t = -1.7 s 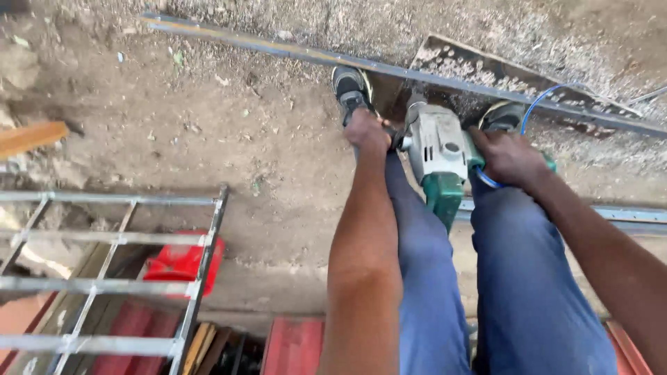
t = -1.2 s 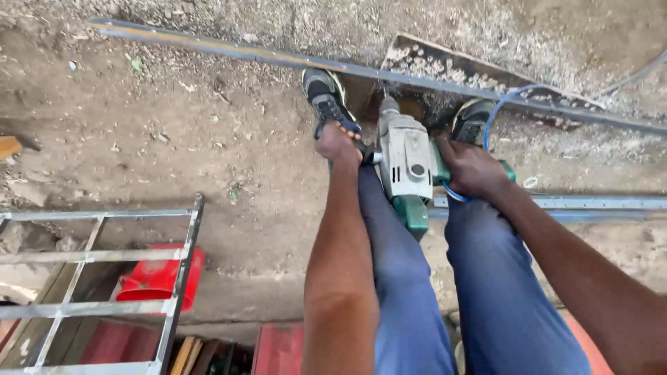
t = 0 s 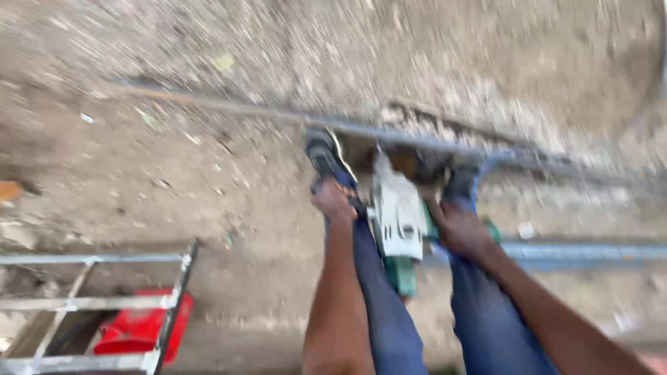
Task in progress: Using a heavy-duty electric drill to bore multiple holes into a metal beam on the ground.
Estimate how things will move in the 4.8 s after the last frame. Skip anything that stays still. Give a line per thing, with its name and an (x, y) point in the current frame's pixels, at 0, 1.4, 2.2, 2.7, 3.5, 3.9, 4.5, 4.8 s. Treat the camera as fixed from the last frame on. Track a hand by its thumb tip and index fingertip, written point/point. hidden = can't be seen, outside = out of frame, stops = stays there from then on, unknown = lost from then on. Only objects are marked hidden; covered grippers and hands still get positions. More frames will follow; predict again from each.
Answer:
grey and green electric drill: (398, 217) (531, 317) (516, 278) (479, 284) (413, 285) (430, 286) (488, 288) (505, 281)
long steel angle beam: (412, 141) (412, 141) (487, 142) (481, 149) (397, 234) (426, 223) (475, 136) (476, 140)
left hand: (316, 198)/(338, 194) (450, 301)/(455, 319) (525, 283)/(528, 293) (494, 287)/(498, 300) (441, 288)/(442, 300) (456, 290)/(458, 307) (509, 294)/(510, 310) (518, 288)/(518, 303)
right hand: (447, 245)/(430, 206) (571, 303)/(553, 287) (557, 154)/(561, 142) (506, 160)/(519, 145) (446, 284)/(458, 288) (395, 104)/(412, 115) (578, 179)/(578, 184) (554, 165)/(563, 151)

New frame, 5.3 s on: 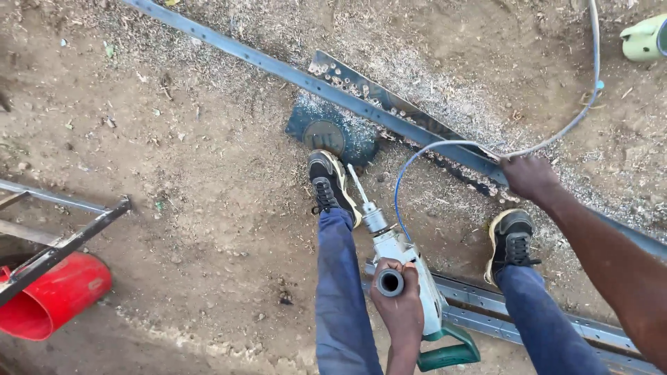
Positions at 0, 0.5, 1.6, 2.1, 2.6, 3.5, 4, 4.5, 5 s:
grey and green electric drill: (401, 256) (399, 251) (415, 257) (399, 252) (413, 278) (445, 303) (629, 359) (608, 303) (612, 298)
long steel angle beam: (412, 131) (423, 143) (444, 161) (438, 157) (428, 159) stops
left hand: (407, 265)/(402, 282) (406, 261)/(401, 277) (411, 264)/(404, 281) (410, 262)/(410, 270) (368, 248)/(352, 258) (379, 217)/(373, 228) (536, 272)/(535, 290) (572, 228)/(571, 236) (563, 220)/(562, 231)
right hand: (515, 178)/(507, 164) (556, 206)/(548, 193) (550, 205)/(552, 202) (554, 203)/(551, 206) (436, 254)/(425, 251) (499, 362)/(496, 312) outside (631, 344)/(620, 303) (639, 330)/(625, 291)

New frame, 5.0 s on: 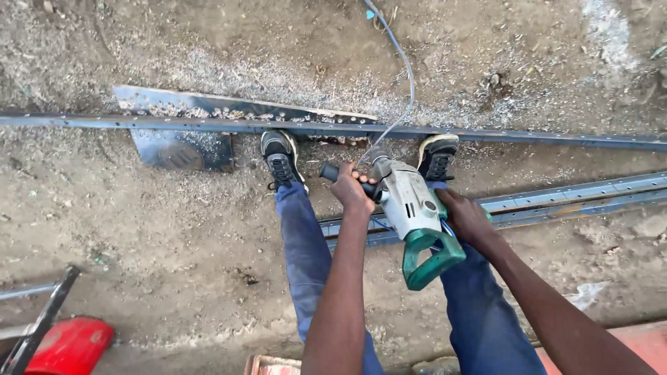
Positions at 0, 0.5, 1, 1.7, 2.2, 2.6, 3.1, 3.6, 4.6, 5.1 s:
grey and green electric drill: (411, 206) (410, 202) (410, 201) (384, 206) (388, 203) (388, 202) (389, 198) (392, 196) (389, 189) (395, 183)
left hand: (354, 164)/(352, 175) (353, 163)/(350, 175) (355, 162)/(351, 169) (331, 175)/(332, 179) (329, 179)/(331, 183) (331, 175)/(330, 179) (329, 174)/(333, 178) (330, 172)/(329, 174) (330, 167)/(329, 168) (327, 165)/(329, 164)
right hand: (444, 217)/(432, 191) (445, 219)/(435, 192) (443, 218)/(432, 190) (427, 224)/(411, 185) (435, 213)/(417, 179) (432, 211)/(415, 177) (430, 208)/(415, 174) (435, 205)/(420, 170) (433, 201)/(418, 168) (432, 200)/(420, 166)

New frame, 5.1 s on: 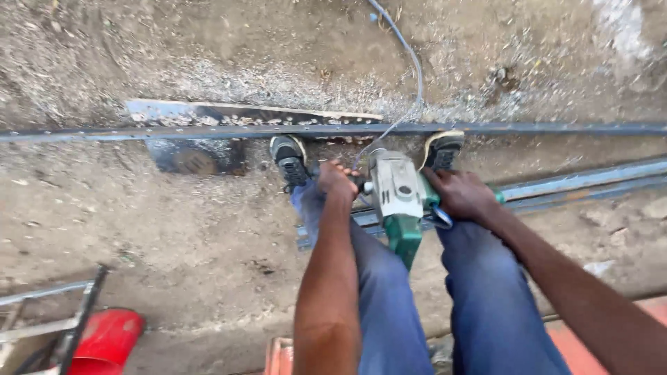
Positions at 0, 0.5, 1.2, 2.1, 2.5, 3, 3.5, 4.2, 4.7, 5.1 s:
grey and green electric drill: (397, 187) (392, 192) (398, 192) (390, 186) (415, 227) (452, 194) (463, 40) (487, 208) (410, 244) (366, 210)
left hand: (331, 171)/(333, 170) (326, 202)/(342, 189) (333, 190)/(339, 176) (352, 189)/(357, 190) (346, 196)/(350, 211) (374, 145)/(375, 161) outside/(375, 5) (391, 170)/(390, 191) (338, 221)/(340, 233) (301, 190)/(303, 200)
right hand: (433, 206)/(420, 173) (433, 208)/(422, 174) (437, 201)/(420, 168) (444, 186)/(425, 169) (451, 237)/(437, 200) (490, 201)/(480, 157) (509, 65)/(497, 15) (536, 199)/(515, 163) (449, 246)/(425, 217) (408, 216)/(385, 188)

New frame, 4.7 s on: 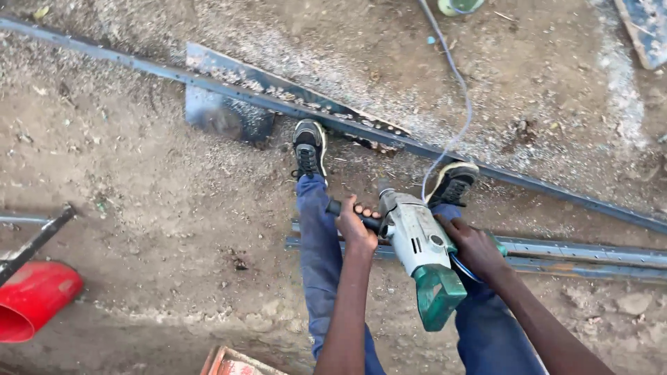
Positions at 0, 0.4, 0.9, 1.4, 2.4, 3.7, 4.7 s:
grey and green electric drill: (419, 237) (384, 194) (379, 192) (383, 192) (382, 196) (378, 197) (374, 195)
left hand: (356, 195)/(354, 207) (328, 157)/(327, 166) (325, 154)/(324, 166) (328, 157)/(326, 167) (327, 161)/(327, 167) (323, 161)/(326, 162) (320, 161)/(322, 164)
right hand: (454, 252)/(438, 218) (422, 213)/(406, 181) (415, 209)/(403, 176) (416, 209)/(406, 176) (415, 207)/(400, 173) (415, 212)/(407, 178) (408, 204)/(397, 173)

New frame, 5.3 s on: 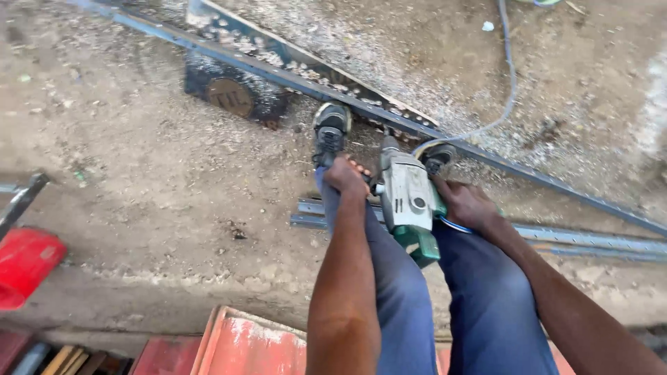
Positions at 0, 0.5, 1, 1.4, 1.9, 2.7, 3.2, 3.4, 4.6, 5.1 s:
left hand: (348, 153)/(350, 157) (347, 153)/(349, 155) (351, 152)/(353, 155) (353, 151)/(355, 154) (354, 151)/(356, 154) (333, 179)/(340, 173) (348, 164)/(357, 157) (347, 154)/(351, 154) (349, 158)/(344, 160) (338, 154)/(339, 153)
right hand: (440, 212)/(434, 180) (439, 209)/(435, 178) (441, 207)/(436, 173) (443, 208)/(438, 175) (445, 205)/(437, 173) (444, 204)/(439, 172) (466, 192)/(451, 174) (453, 207)/(443, 174) (440, 212)/(427, 178) (437, 205)/(433, 175)

